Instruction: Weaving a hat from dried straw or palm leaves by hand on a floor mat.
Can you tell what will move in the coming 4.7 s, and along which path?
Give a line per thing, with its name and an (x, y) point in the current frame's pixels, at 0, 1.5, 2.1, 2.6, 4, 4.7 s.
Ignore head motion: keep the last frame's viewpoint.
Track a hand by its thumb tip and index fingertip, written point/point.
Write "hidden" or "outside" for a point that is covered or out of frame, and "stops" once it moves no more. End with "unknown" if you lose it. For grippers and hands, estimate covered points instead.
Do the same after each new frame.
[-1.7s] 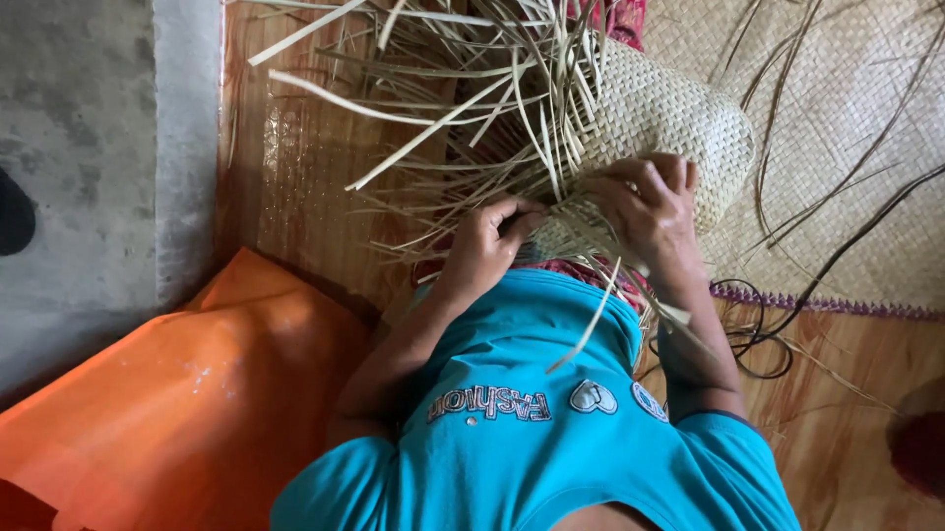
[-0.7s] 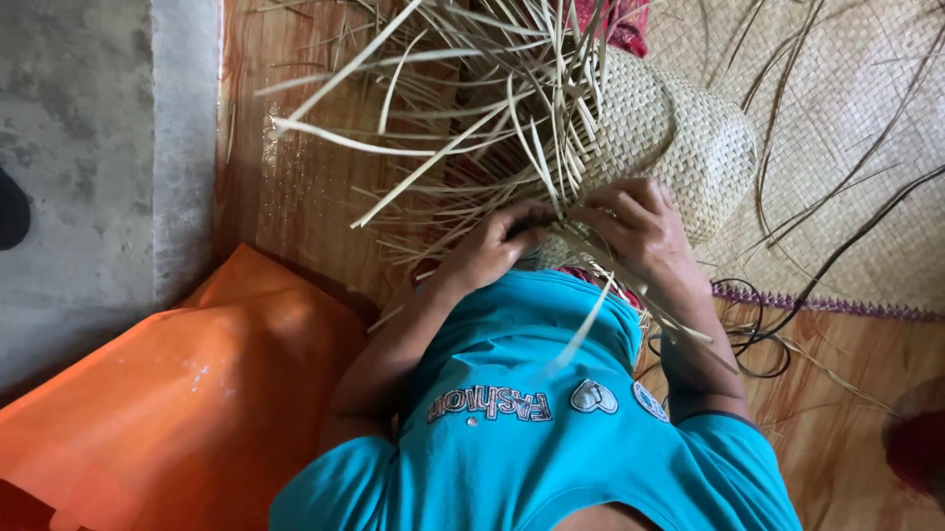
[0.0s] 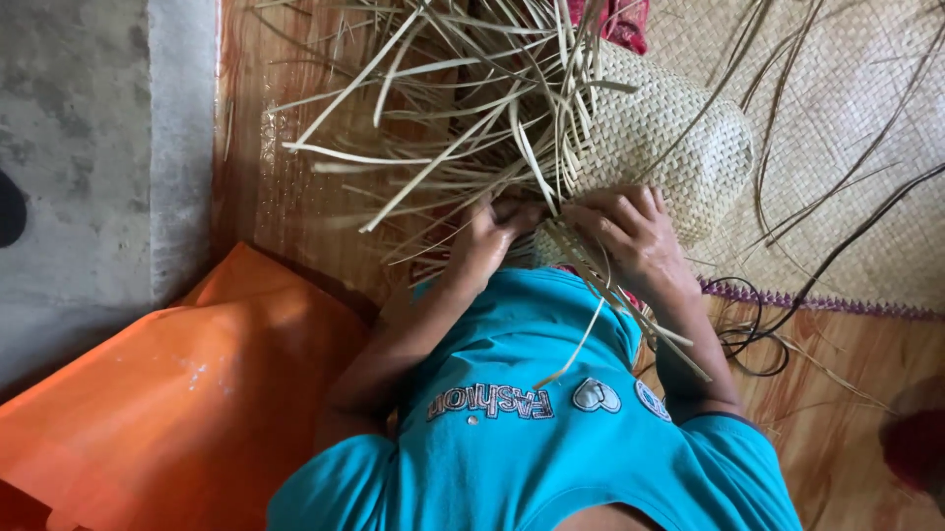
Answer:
right hand: (570, 223)/(563, 209) (569, 209)/(564, 200) (558, 216)/(556, 205) (559, 221)/(562, 223) (563, 225)/(561, 221) (556, 209)/(557, 177)

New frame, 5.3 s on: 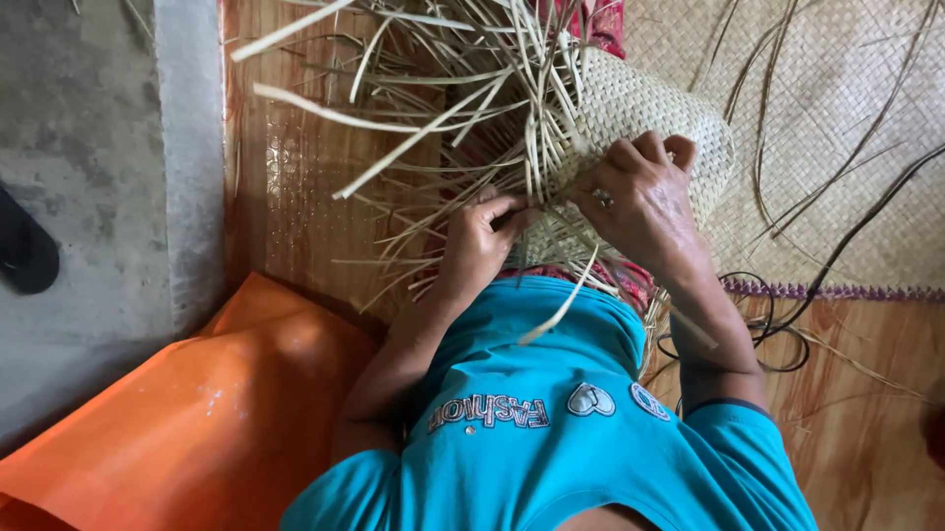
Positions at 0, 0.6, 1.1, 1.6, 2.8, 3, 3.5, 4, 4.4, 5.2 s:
partly woven straw hat: (605, 142) (608, 141) (608, 142) (609, 139) (615, 149) (603, 155) (594, 162) (590, 171) (605, 151) (603, 142)
left hand: (539, 219)/(536, 213) (540, 212)/(530, 222) (538, 213)/(531, 224) (541, 220)/(536, 214) (539, 218)/(532, 224) (511, 219)/(513, 224) (516, 220)/(514, 228) (495, 238)/(494, 225) (538, 212)/(532, 226) (540, 209)/(523, 235)
right hand: (571, 193)/(589, 192) (569, 203)/(588, 199) (566, 212)/(561, 208) (548, 217)/(552, 203) (556, 243)/(555, 231) (554, 245)/(546, 230) (541, 235)/(537, 225) (545, 222)/(543, 221) (549, 246)/(546, 242) (546, 196)/(557, 185)

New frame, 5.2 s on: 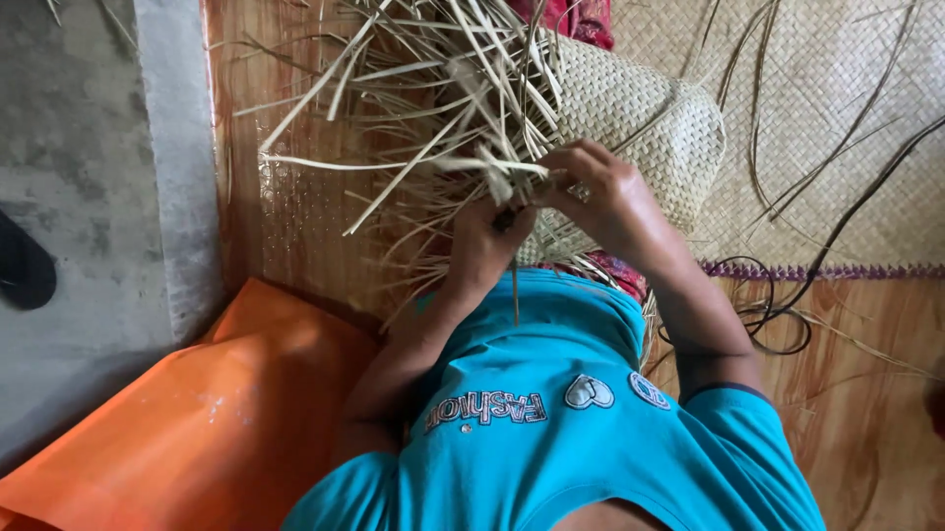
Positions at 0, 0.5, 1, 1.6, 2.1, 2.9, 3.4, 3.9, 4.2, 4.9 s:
partly woven straw hat: (595, 133) (605, 135) (608, 148) (609, 141) (606, 143) (606, 148) (602, 148) (573, 174) (558, 165) (592, 156)
left hand: (535, 204)/(520, 231) (554, 208)/(541, 231) (547, 205)/(536, 228) (555, 199)/(544, 223) (551, 190)/(533, 216) (573, 173)/(548, 197) (560, 198)/(513, 243) (545, 207)/(515, 218) (529, 205)/(497, 217) (539, 214)/(525, 224)
right hand: (540, 191)/(551, 178) (557, 232)/(557, 230) (574, 212)/(563, 208) (557, 197)/(566, 193) (553, 236)/(554, 234) (558, 271)/(546, 263) (578, 192)/(581, 184) (665, 149)/(682, 148) (679, 170)/(705, 129) (511, 256)/(549, 185)

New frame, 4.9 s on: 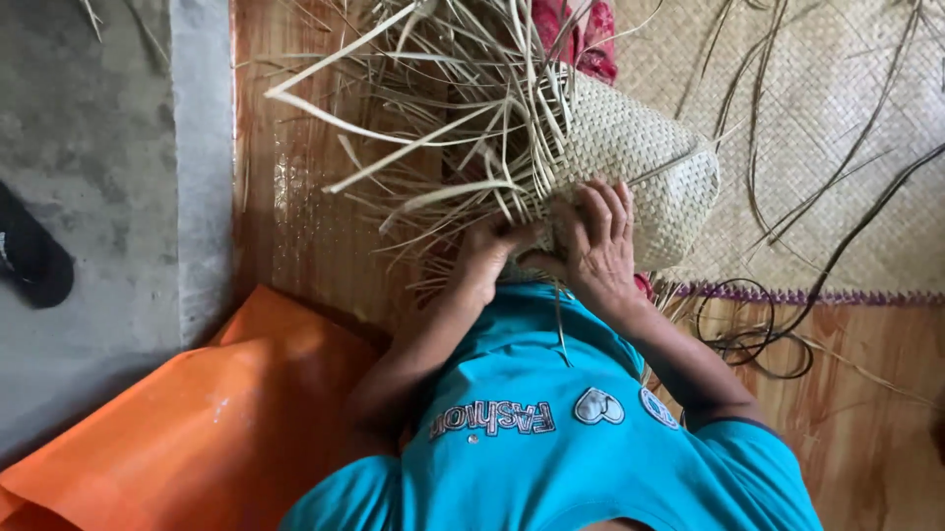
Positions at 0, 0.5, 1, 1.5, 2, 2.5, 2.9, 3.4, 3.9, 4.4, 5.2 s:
left hand: (546, 224)/(532, 234) (540, 231)/(548, 224) (557, 226)/(543, 227) (552, 205)/(537, 240) (493, 235)/(507, 237) (556, 227)/(529, 254) (543, 222)/(542, 236) (542, 242)/(560, 224) (543, 243)/(537, 233) (546, 227)/(553, 239) (547, 217)/(556, 211)
right hand: (519, 264)/(556, 196) (538, 240)/(543, 209) (570, 262)/(568, 248) (532, 269)/(557, 207) (533, 260)/(538, 224) (537, 258)/(546, 234) (560, 212)/(560, 209) (552, 217)/(561, 208) (572, 218)/(572, 211) (558, 200)/(564, 198) (576, 202)/(586, 183)

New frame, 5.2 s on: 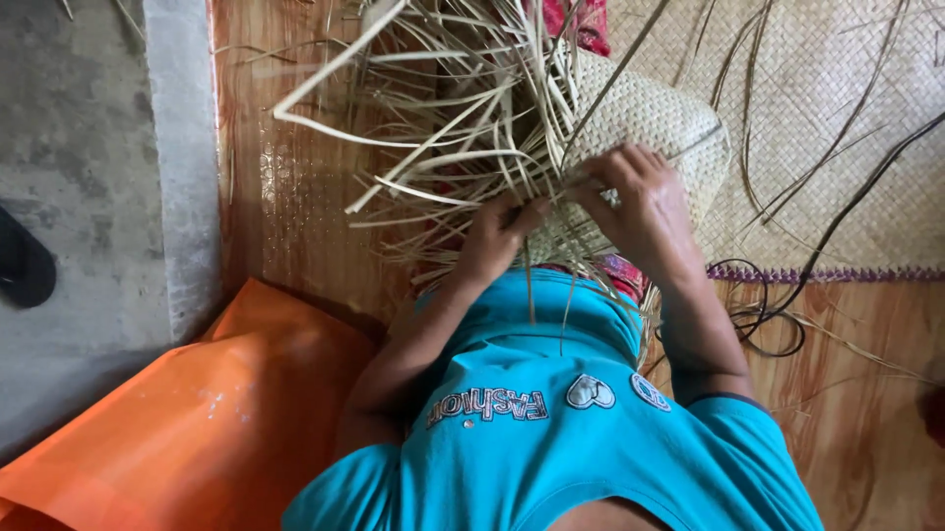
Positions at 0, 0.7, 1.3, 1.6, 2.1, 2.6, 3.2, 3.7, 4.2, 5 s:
partly woven straw hat: (605, 150) (604, 147) (594, 148) (604, 156) (604, 151) (597, 148) (607, 154) (611, 153) (620, 158) (624, 160)
left hand: (539, 204)/(548, 197) (517, 218)/(514, 218) (510, 225)/(510, 227) (520, 234)/(523, 243) (512, 236)/(519, 237) (518, 231)/(516, 235) (525, 235)/(531, 243) (537, 225)/(542, 233) (552, 223)/(555, 233) (548, 222)/(553, 222)
right hand: (570, 190)/(581, 170) (539, 235)/(560, 213) (542, 234)/(545, 234) (525, 251)/(524, 243) (536, 226)/(533, 221) (546, 239)/(546, 227) (546, 241)/(533, 242) (563, 250)/(568, 243) (575, 212)/(566, 227) (573, 218)/(574, 217)

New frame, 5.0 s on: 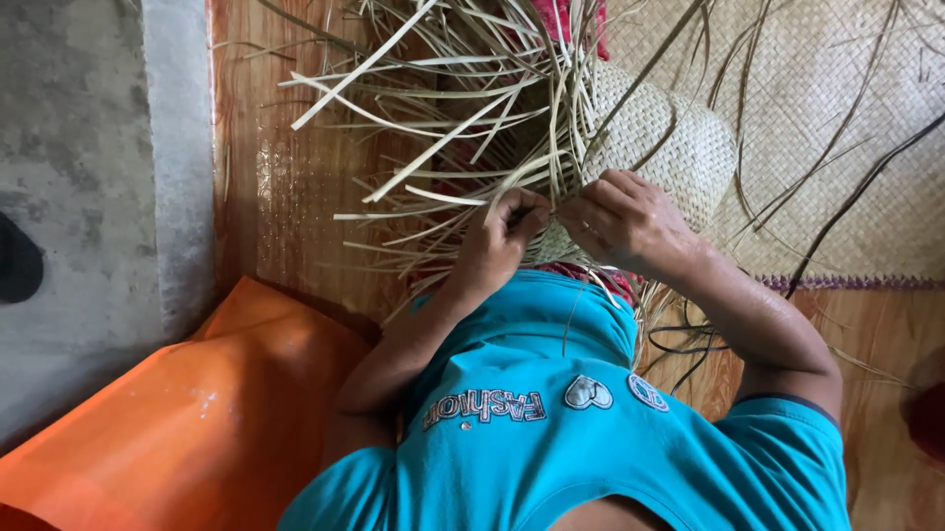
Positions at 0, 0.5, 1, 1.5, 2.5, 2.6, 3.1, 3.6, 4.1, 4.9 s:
partly woven straw hat: (620, 152) (617, 146) (598, 150) (607, 147) (611, 141) stops
left hand: (545, 215)/(551, 215) (538, 211)/(545, 204) (518, 210)/(519, 214) (524, 219)/(521, 220) (532, 220)/(531, 221) (528, 219)/(529, 220) (527, 221)/(532, 219) (534, 225)/(539, 218) stops
right hand: (571, 210)/(571, 209) (561, 210)/(570, 204) (619, 168)/(616, 168) (551, 212)/(554, 217) (535, 222)/(544, 211) (535, 209)/(545, 206) (531, 233)/(533, 223) (547, 232)/(540, 223) (551, 222)/(545, 217) (554, 215)/(551, 210)

